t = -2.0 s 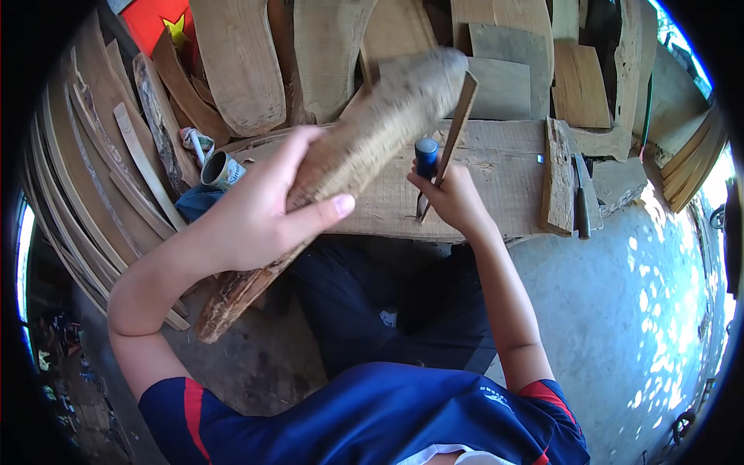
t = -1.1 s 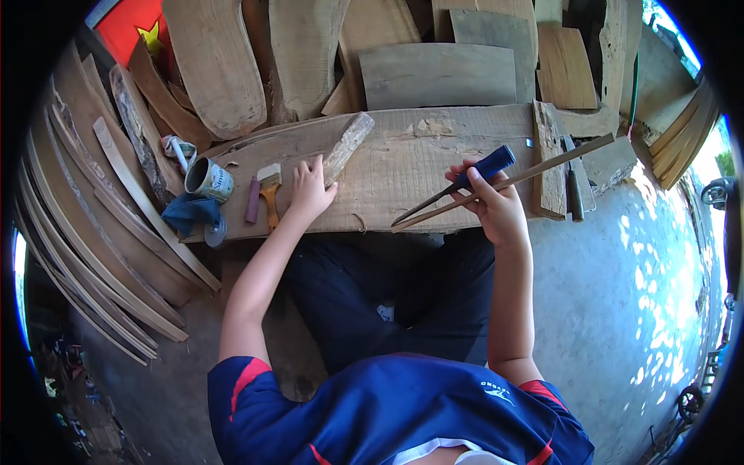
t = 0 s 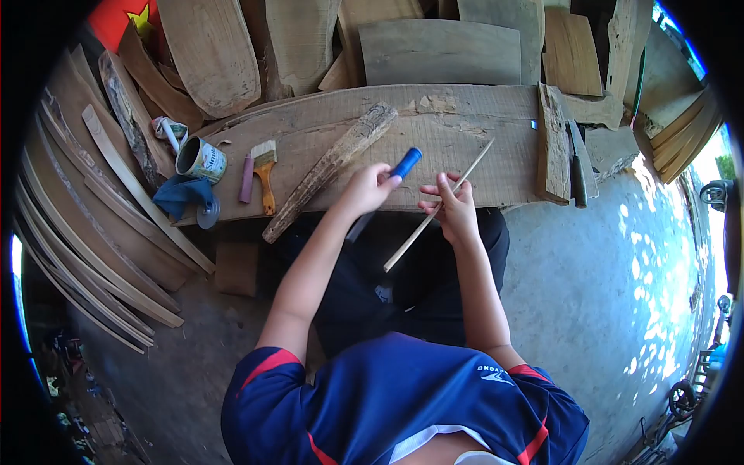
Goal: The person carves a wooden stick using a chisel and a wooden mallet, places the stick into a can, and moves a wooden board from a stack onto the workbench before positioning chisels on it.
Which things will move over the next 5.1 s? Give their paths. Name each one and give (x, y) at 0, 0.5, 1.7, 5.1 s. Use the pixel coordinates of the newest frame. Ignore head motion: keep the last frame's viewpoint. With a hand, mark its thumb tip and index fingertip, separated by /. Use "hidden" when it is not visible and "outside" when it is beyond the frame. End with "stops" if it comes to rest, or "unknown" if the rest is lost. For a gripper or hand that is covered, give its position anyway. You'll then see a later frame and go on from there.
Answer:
blue-handled chisel: (386, 188) (381, 159) stops
thin wooden stick: (442, 203) (467, 186) (457, 197) (465, 180)
left hand: (400, 181)/(393, 173) (376, 187)/(371, 173) (328, 221)/(333, 215) (336, 222)/(343, 215)
right hand: (444, 173)/(445, 175) (474, 184)/(457, 172) (452, 167)/(464, 153) (470, 177)/(457, 179)

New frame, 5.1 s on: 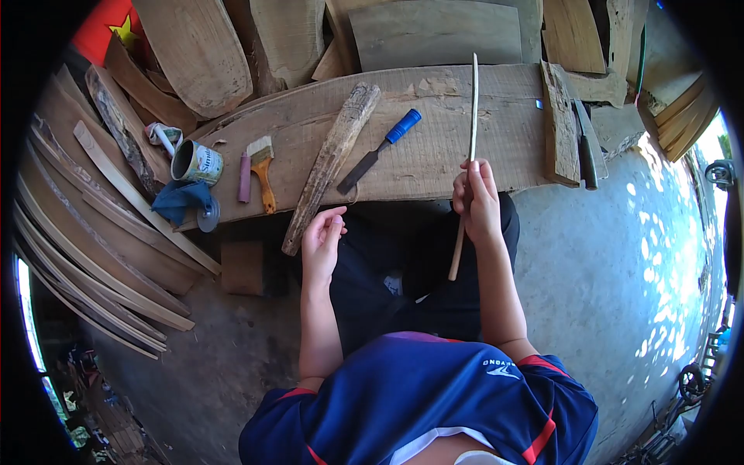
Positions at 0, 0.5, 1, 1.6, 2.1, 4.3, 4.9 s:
thin wooden stick: (471, 166) (488, 163) (487, 176) (451, 159) (472, 173) (484, 164) (498, 173)
right hand: (477, 163)/(463, 165) (505, 161)/(483, 143) (477, 159)/(474, 161) (452, 176)/(438, 165) (486, 170)/(480, 159) (552, 168)/(502, 187) (549, 171)/(477, 209)

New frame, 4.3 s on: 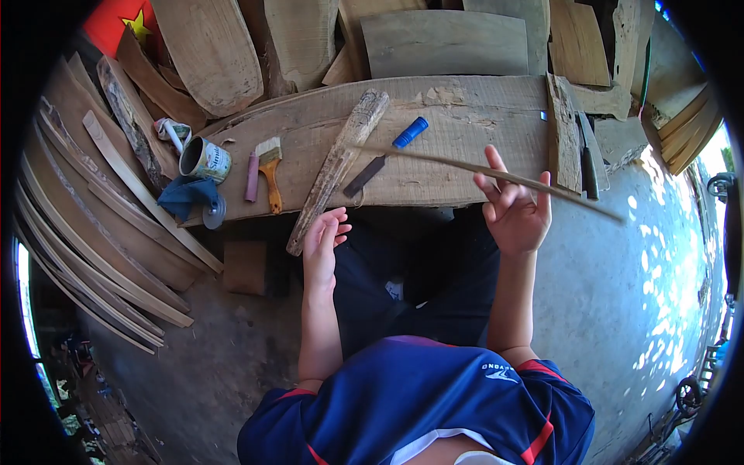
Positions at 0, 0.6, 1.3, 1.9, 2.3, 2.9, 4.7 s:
thin wooden stick: (488, 172) (502, 181) (476, 207) (492, 183) (472, 186) (460, 153) (188, 120)
right hand: (554, 177)/(505, 194) (550, 180)/(480, 215) (541, 184)/(507, 140) (512, 174)/(457, 171) (480, 179)/(459, 178) (424, 216)/(425, 219) unknown

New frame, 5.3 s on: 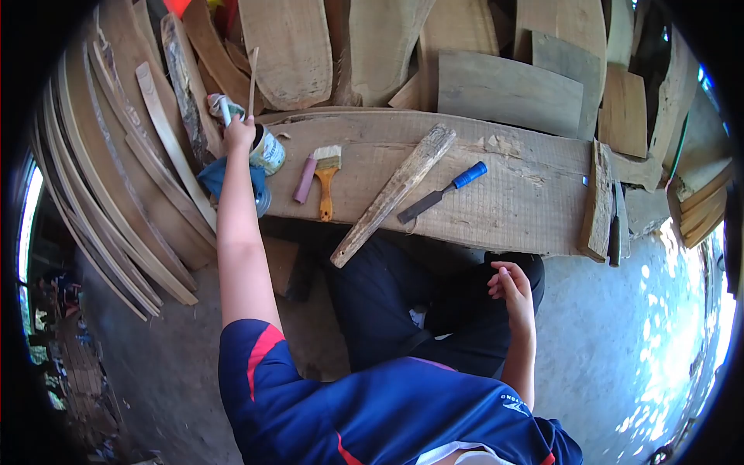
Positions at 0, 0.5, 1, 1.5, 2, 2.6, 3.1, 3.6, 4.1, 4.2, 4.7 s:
thin wooden stick: (251, 102) (235, 86) (232, 90) (249, 80) stops
left hand: (251, 115)/(240, 114) (245, 113)/(241, 113) (244, 119)/(227, 118) (344, 107)/(338, 104) (398, 99)/(390, 97) (403, 100)/(387, 97) (417, 53)/(413, 43) (387, 7)/(338, 2) (365, 9)/(339, 13) stops
right hand: (504, 267)/(493, 264) (507, 264)/(497, 261) (509, 265)/(498, 262) (528, 231)/(534, 228) (526, 222)/(543, 206) (526, 223)/(537, 209) stops

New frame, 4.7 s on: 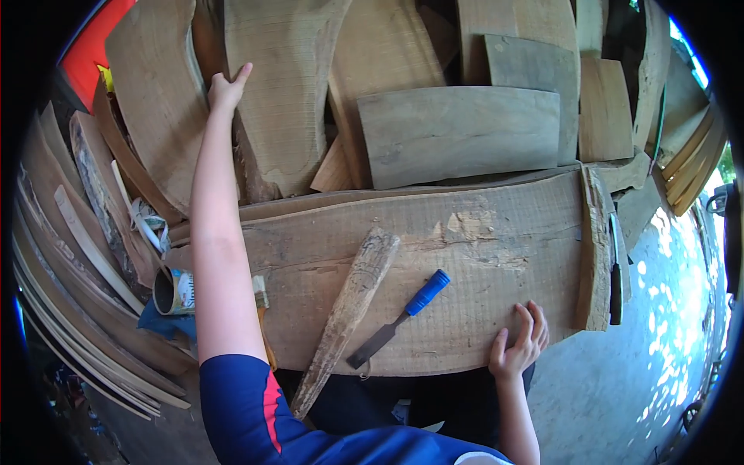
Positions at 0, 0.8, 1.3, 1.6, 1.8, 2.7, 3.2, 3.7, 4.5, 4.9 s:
wide greyish wooden board: (463, 134) (483, 137) (501, 170) (496, 163) (493, 156) (495, 258) (452, 347) (425, 328) (505, 305) (480, 310)
left hand: (253, 65)/(222, 77) (442, 127)/(424, 103) (466, 179)/(451, 167) (460, 170)/(437, 157) (454, 161)/(429, 144) (465, 277)/(453, 261) (422, 420)/(432, 412) (409, 427)/(421, 415) (332, 395)/(320, 385) (334, 393)/(308, 374)
right hand: (505, 333)/(521, 308) (507, 333)/(523, 311) (508, 334)/(524, 313) (507, 334)/(522, 313) (507, 334)/(523, 312) (511, 334)/(521, 319) (499, 410)/(445, 386) (451, 375)/(445, 350) (557, 349)/(545, 340) (526, 360)/(517, 357)

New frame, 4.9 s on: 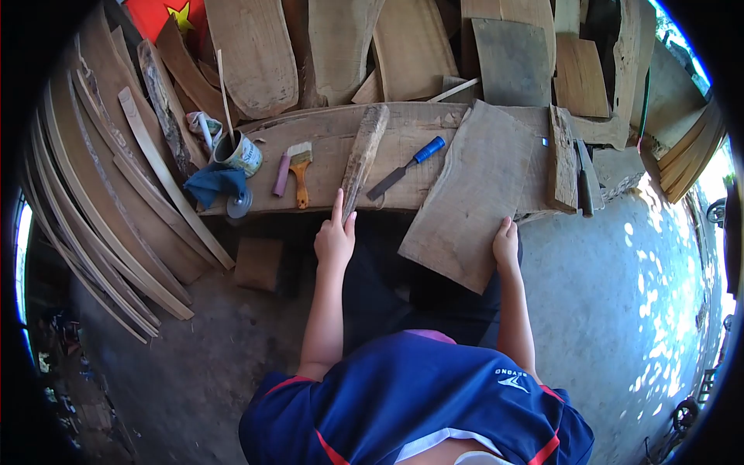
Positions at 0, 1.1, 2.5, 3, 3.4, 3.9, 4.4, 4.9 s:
rough wooden club mallet: (358, 172) (303, 171) stops
blue-handled chisel: (407, 167) (407, 167) (424, 209) (401, 216) (401, 231) (411, 233) (387, 221) (376, 222)
wide greyish wooden board: (471, 192) (435, 190) (440, 185) (439, 189) (453, 184) (430, 163) stops
left hand: (353, 215)/(338, 189) (345, 184)/(338, 173) (436, 229)/(433, 221) (410, 256)/(409, 230) (385, 253)/(386, 237) (407, 252)/(402, 241) (386, 242)/(378, 224) (376, 241)/(369, 220)
right hand: (507, 216)/(502, 224) (473, 208)/(472, 227) (474, 237)/(484, 232) (476, 238)/(470, 248) (511, 204)/(520, 218) (485, 133)/(499, 127) (447, 145)/(458, 127) (447, 146)/(457, 126)

